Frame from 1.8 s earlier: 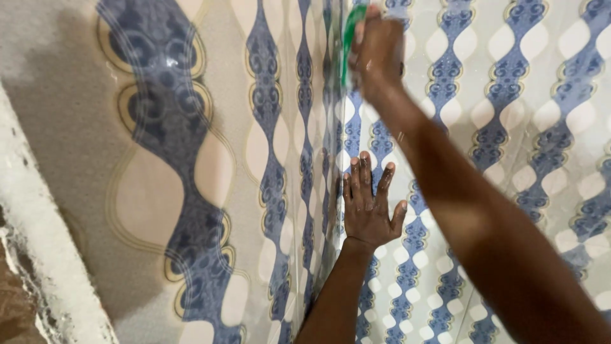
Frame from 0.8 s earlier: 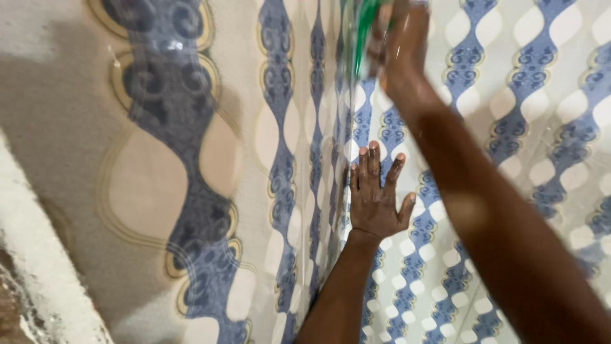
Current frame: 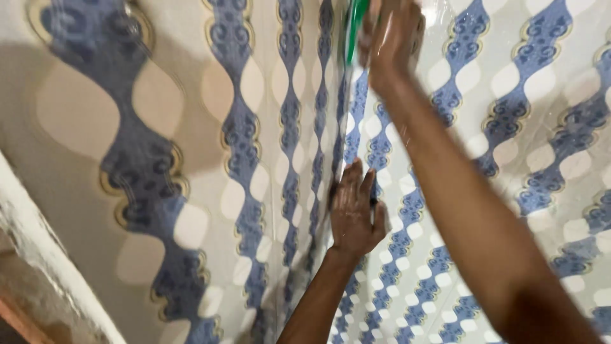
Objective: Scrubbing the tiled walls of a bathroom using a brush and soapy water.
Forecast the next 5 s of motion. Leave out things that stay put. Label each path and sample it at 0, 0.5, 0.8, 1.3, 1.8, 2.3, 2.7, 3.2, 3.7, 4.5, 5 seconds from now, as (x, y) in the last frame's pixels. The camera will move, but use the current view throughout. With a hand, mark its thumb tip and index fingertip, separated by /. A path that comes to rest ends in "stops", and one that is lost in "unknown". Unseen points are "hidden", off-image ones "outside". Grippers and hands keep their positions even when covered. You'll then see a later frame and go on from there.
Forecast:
green scrub brush: (356, 27) (345, 139) (349, 72) (339, 187) (344, 166) outside (359, 9) (350, 212) outside outside outside
left hand: (379, 201)/(370, 169) (335, 290)/(336, 277) (338, 294)/(341, 285) (322, 298)/(325, 291) (326, 285)/(330, 278) (324, 275)/(329, 267) (327, 278)/(330, 271) (342, 329)/(343, 316) outside outside outside
right hand: (396, 19)/(375, 28) (363, 132)/(348, 149) (368, 72)/(348, 83) (342, 187)/(332, 204) (347, 162)/(334, 178) outside outside/(361, 3) (352, 203)/(349, 219) outside outside outside

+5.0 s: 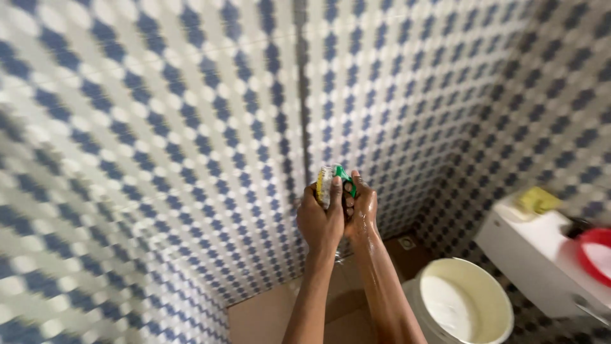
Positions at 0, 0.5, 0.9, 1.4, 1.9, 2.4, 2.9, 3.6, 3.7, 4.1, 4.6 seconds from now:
green scrub brush: (333, 185) (446, 178) (461, 160) (489, 185) (560, 214) (549, 211) (542, 217) (535, 216) (532, 216) (535, 217) (558, 213)
left hand: (339, 181)/(329, 191) (467, 175)/(440, 180) (461, 144)/(456, 166) (482, 172)/(486, 187) (528, 208)/(519, 217) (524, 206)/(516, 221) (523, 206)/(520, 223) (520, 207)/(522, 224) (519, 207)/(521, 223) (518, 204)/(519, 221) (514, 205)/(513, 217)
right hand: (357, 174)/(353, 192) (470, 178)/(463, 183) (484, 159)/(473, 171) (513, 175)/(500, 181) (570, 208)/(567, 216) (541, 212)/(547, 219) (536, 218)/(543, 224) (536, 219)/(542, 224) (531, 220)/(537, 225) (531, 216)/(537, 222) (565, 200)/(553, 206)

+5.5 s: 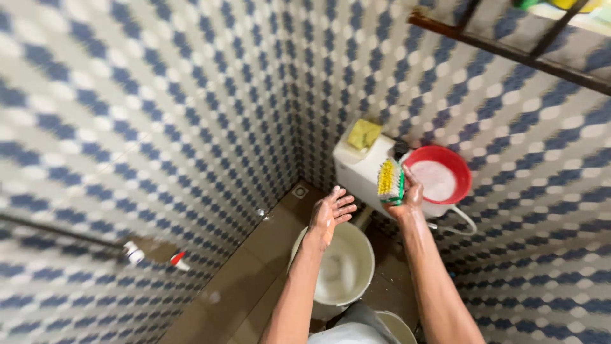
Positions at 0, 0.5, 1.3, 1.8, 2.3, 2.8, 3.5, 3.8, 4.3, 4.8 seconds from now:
green scrub brush: (391, 182) (231, 241) outside hidden hidden hidden hidden hidden hidden hidden
left hand: (335, 190)/(343, 192) (200, 261)/(211, 254) outside unknown
right hand: (403, 166)/(395, 164) (234, 219)/(218, 232) outside unknown

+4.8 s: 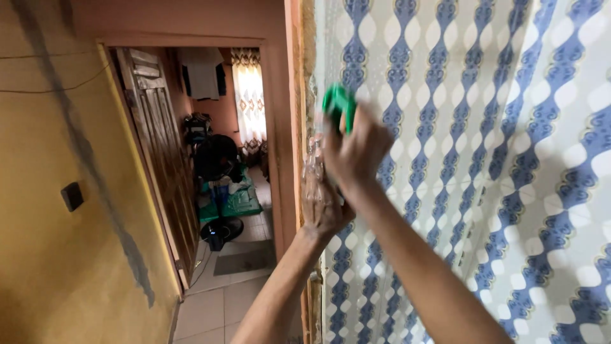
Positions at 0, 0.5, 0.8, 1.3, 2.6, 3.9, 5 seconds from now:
green scrub brush: (337, 108) (331, 17) (349, 110) outside hidden (446, 65) (386, 238)
left hand: (359, 179)/(334, 144) (354, 184)/(332, 155) (355, 186)/(328, 159) (354, 182)/(332, 153) (350, 178)/(346, 154) (353, 158)/(349, 127) (352, 170)/(348, 137)
right hand: (329, 103)/(338, 111) outside (339, 101)/(348, 114) outside unknown

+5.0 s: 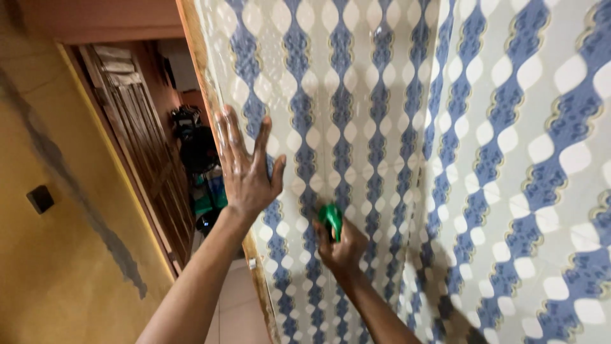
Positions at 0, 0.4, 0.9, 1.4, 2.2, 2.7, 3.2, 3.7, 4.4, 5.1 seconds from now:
green scrub brush: (330, 222) outside (312, 144) outside outside outside hidden hidden (389, 51) outside
left hand: (282, 153)/(266, 117) (280, 171)/(269, 139) (276, 178)/(266, 148) (279, 179)/(272, 151) (281, 179)/(273, 151) (262, 168)/(254, 143) (251, 158)/(246, 136) (250, 156)/(246, 137) (242, 160)/(241, 137) (243, 164)/(244, 141)
right hand: (318, 212)/(326, 211) outside/(316, 6) (297, 136)/(312, 136) outside outside outside unknown

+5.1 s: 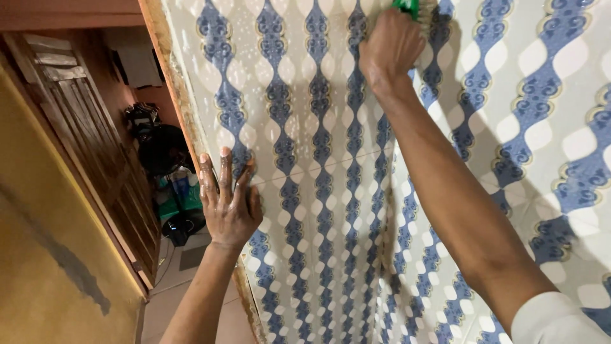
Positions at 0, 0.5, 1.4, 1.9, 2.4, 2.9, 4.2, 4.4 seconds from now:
green scrub brush: (405, 10) (399, 21) (392, 38) (398, 17) (402, 27) hidden (399, 49) (393, 121)
right hand: (378, 31)/(384, 26) (405, 7)/(417, 4) (391, 22)/(405, 31) (388, 17)/(407, 18) (393, 20)/(410, 26) outside (384, 48)/(403, 51) (379, 117)/(400, 113)

